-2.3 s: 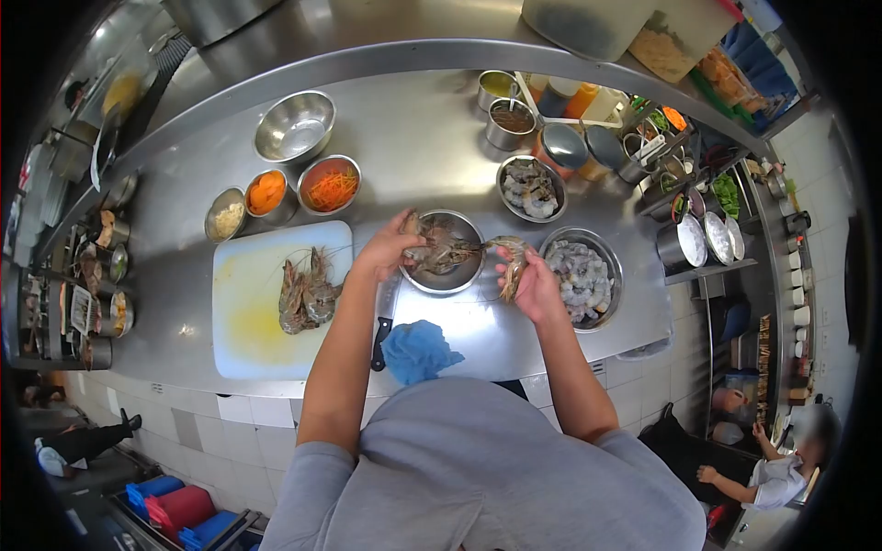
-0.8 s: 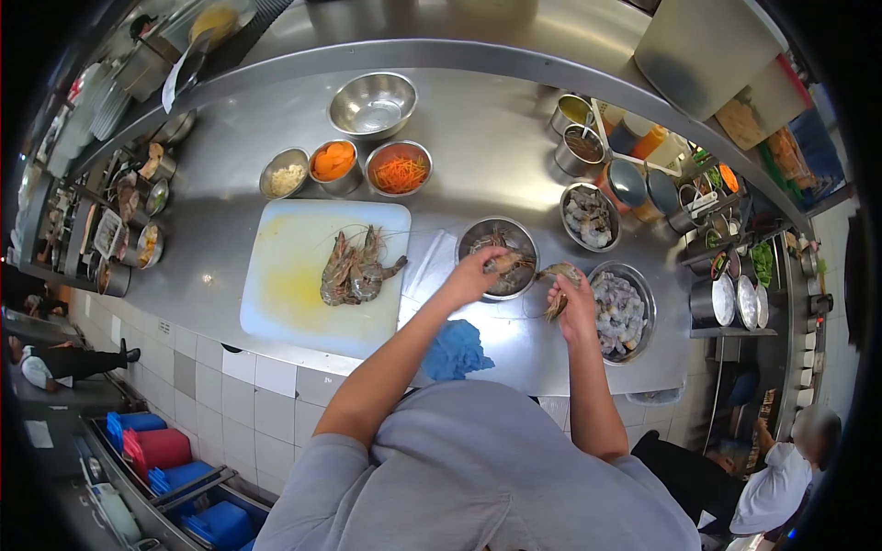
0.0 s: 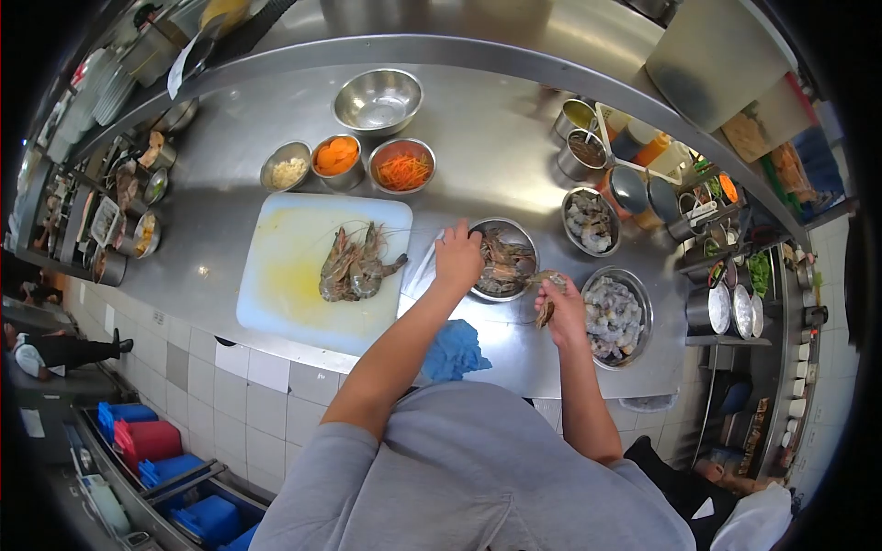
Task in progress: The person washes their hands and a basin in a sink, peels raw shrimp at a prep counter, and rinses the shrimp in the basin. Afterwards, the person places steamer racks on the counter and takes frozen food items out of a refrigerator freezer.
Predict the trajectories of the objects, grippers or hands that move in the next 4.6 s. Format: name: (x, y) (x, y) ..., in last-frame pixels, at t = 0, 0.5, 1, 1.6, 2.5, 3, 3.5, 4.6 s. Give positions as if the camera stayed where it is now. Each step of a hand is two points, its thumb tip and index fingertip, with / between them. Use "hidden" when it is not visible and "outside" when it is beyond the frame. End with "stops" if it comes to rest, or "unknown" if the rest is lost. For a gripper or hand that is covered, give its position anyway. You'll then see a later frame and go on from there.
raw shrimp: (550, 288) (552, 293) (551, 290) (554, 291) (544, 275) (529, 273) (522, 275) (546, 275)
whole shell-on shrimp: hidden (479, 238) (463, 215) (490, 236) hidden hidden hidden hidden
left hand: (475, 254)/(475, 239) (475, 247)/(476, 204) (452, 223)/(444, 209) (490, 244)/(490, 228) (495, 276)/(497, 247) (518, 290)/(518, 265) (497, 278)/(502, 269) (457, 243)/(455, 229)
right hand: (546, 282)/(548, 272) (548, 287)/(549, 279) (553, 284)/(552, 276) (555, 285)/(554, 277) (562, 274)/(562, 254) (542, 278)/(549, 262) (530, 286)/(525, 278) (549, 284)/(546, 267)

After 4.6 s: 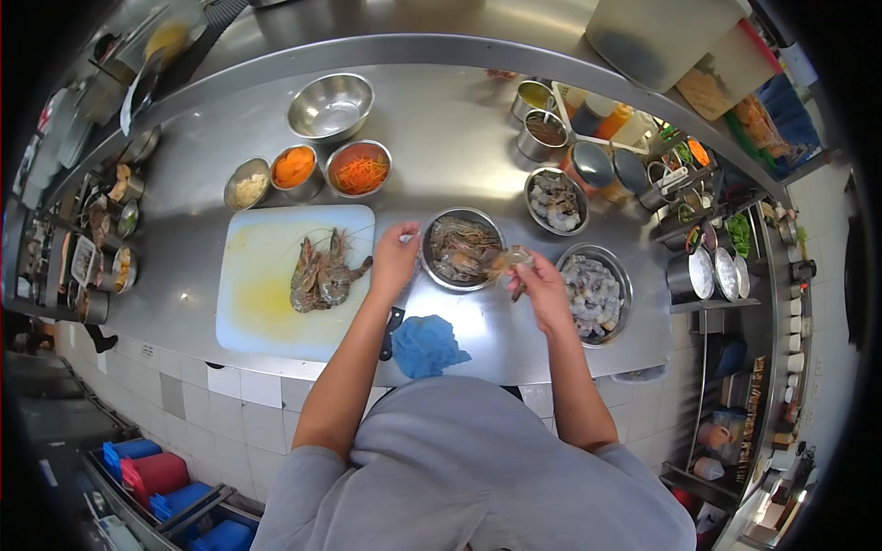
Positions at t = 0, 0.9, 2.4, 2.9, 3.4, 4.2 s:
raw shrimp: (511, 260) (520, 261) (529, 258) (447, 288) (354, 304) hidden
left hand: (418, 239)/(415, 225) (435, 223)/(427, 211) (382, 232)/(378, 219) (295, 288)/(282, 284) (315, 289)/(294, 273) (315, 282)/(312, 270)
right hand: (515, 269)/(511, 252) (526, 268)/(520, 253) (545, 264)/(538, 251) (453, 286)/(447, 277) (334, 298)/(342, 284) (325, 285)/(330, 276)

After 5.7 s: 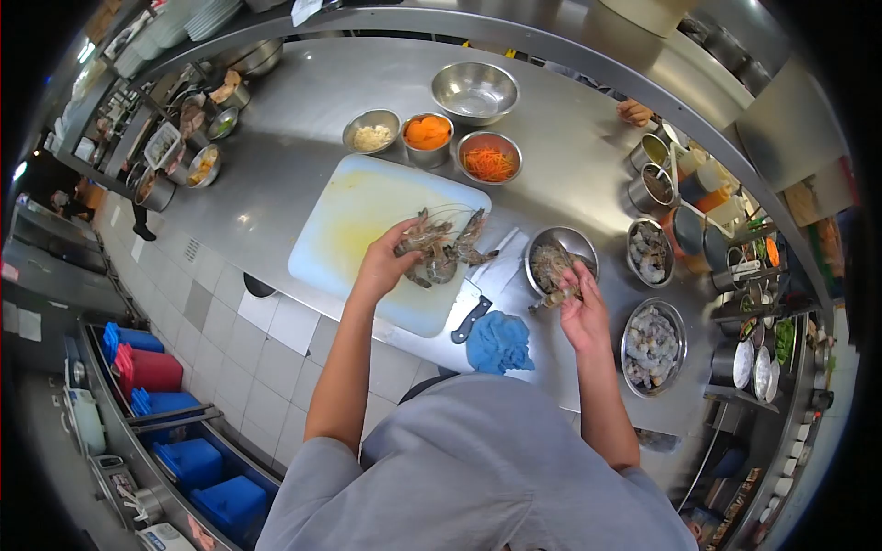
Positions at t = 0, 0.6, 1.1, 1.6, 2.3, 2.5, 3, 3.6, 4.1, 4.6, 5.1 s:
raw shrimp: (562, 289) (580, 285) (571, 332) (578, 324) (578, 324) (578, 324) (578, 324) (578, 324) (578, 324) (578, 324) (575, 315)
bunch of whole shrimp: (420, 241) (464, 254) (411, 234) (398, 237) (427, 247) (427, 249) (493, 247) (570, 264) hidden hidden hidden
whole shell-on shrimp: (471, 241) (471, 241) (471, 241) (471, 241) (474, 239) (493, 249) (585, 273) hidden hidden hidden hidden
whole shell-on shrimp: hidden hidden (444, 262) (444, 262) (444, 262) (444, 262) (444, 262) (444, 262) (453, 251) (539, 234) (597, 253)
left hand: (418, 257)/(415, 222) (463, 271)/(467, 230) (401, 246)/(398, 224) (394, 245)/(387, 235) (410, 263)/(402, 248) (408, 265)/(401, 251) (478, 259)/(468, 242) (516, 263)/(508, 234) (457, 270)/(437, 251) (538, 249)/(534, 228) (545, 269)/(549, 254)
right hand: (588, 276)/(577, 264) (601, 279)/(593, 265) (595, 308)/(589, 301) (491, 270)/(500, 238) (467, 263)/(468, 232) (488, 266)/(490, 236) (579, 301)/(591, 268) (597, 303)/(602, 280) (588, 301)/(590, 285) (605, 327)/(607, 314) (571, 331)/(581, 312)

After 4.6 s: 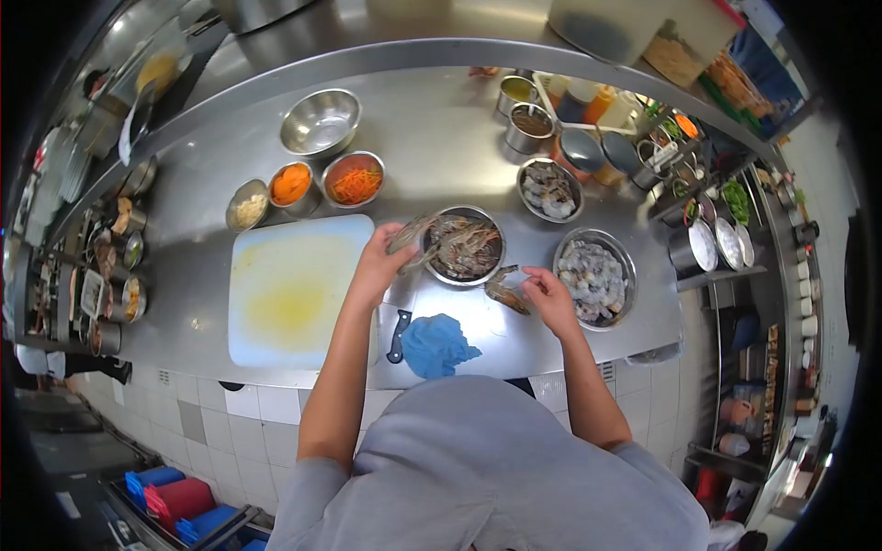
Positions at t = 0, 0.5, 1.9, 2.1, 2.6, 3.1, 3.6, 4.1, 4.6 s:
raw shrimp: (504, 291) (497, 286) (695, 347) (710, 338) (720, 320) (714, 317) (709, 310) (715, 335) (718, 318)
whole shell-on shrimp: (407, 236) (482, 221) hidden hidden hidden hidden hidden hidden hidden
left hand: (415, 248)/(405, 230) (437, 261)/(435, 245) (697, 350)/(711, 343) (716, 340)/(719, 328) (728, 328)/(727, 320) (731, 329)/(730, 322) (721, 323)/(717, 320) (723, 345)/(720, 348) (723, 324)/(727, 313)
right hand: (526, 286)/(524, 272) (497, 303)/(498, 282) (697, 353)/(693, 358) (719, 346)/(715, 347) (723, 323)/(717, 321) (722, 311)/(715, 314) (722, 314)/(729, 300) (725, 322)/(721, 321) (726, 325)/(725, 313)

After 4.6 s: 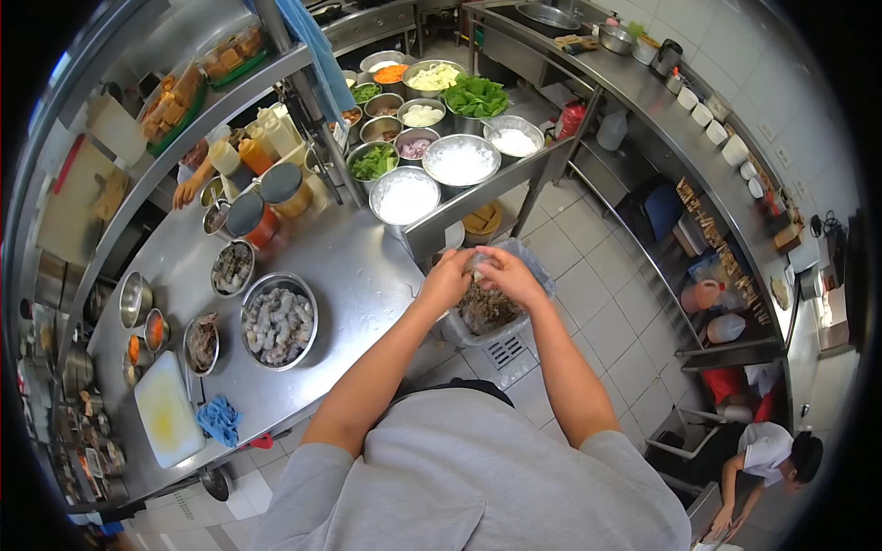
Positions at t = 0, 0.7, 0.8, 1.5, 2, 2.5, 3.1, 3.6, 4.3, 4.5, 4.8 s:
raw shrimp: (477, 262) (466, 281) (467, 281) (477, 263) (471, 267) (460, 279) (435, 291) (408, 313) (260, 268) (233, 259) hidden
left hand: (469, 272)/(472, 252) (466, 273)/(468, 284) (468, 272)/(469, 283) (475, 257)/(478, 257) (455, 251)/(466, 254) (452, 264)/(460, 262) (421, 252)/(442, 278) (408, 318)/(407, 314) (204, 254)/(204, 246) (231, 271)/(237, 261) (194, 283)/(193, 274)
right hand: (483, 266)/(479, 251) (472, 280)/(467, 272) (475, 277)/(471, 270) (476, 262)/(479, 261) (489, 255)/(487, 250) (487, 258)/(481, 241) (456, 284)/(454, 280) (414, 309)/(417, 307) (461, 271)/(464, 267) (434, 285)/(440, 274) (322, 325)/(326, 321)

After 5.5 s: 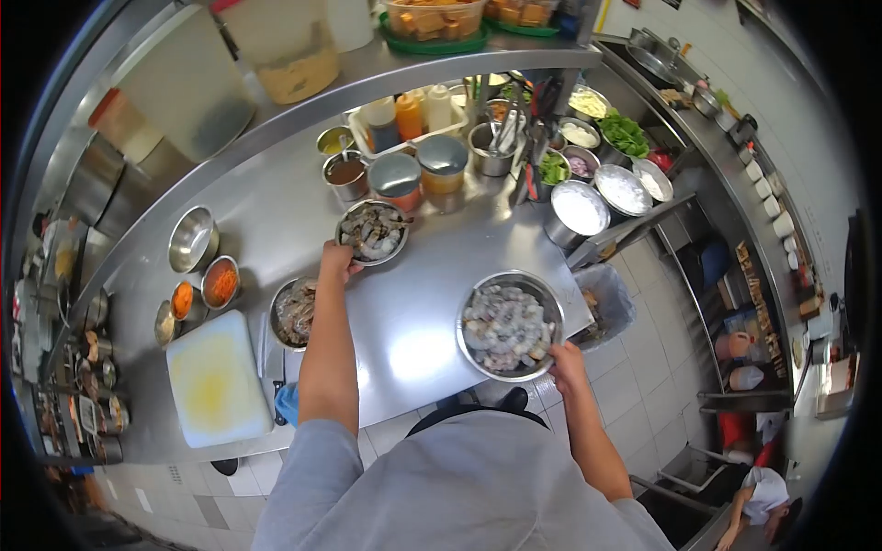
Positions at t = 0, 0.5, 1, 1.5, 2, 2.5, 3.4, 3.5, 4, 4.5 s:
large steel bowl of peeled shrimp: (510, 325) (626, 346) (704, 342) (749, 311) (780, 284) (761, 178) (670, 57) (666, 58) (664, 42) (658, 57)
small steel bowl of tail-on shrimp: (372, 231) (423, 267) (597, 305) (707, 280) (740, 193) (730, 149) (723, 123) (723, 120) (718, 106) (718, 106)
left hand: (351, 249)/(352, 240) (407, 289)/(395, 277) (573, 310)/(570, 289) (694, 275)/(694, 267) (734, 191)/(731, 184) (723, 146)/(717, 142) (628, 52)/(626, 54) (625, 49)/(623, 50) (643, 43)/(645, 42) (647, 67)/(650, 66)
right hand: (548, 348)/(542, 340) (643, 379)/(642, 371) (709, 374)/(708, 367) (750, 342)/(749, 339) (781, 310)/(780, 310) (770, 200)/(770, 198) (678, 61)/(677, 62) (675, 59)/(674, 59) (673, 50)/(673, 50) (668, 65)/(671, 66)

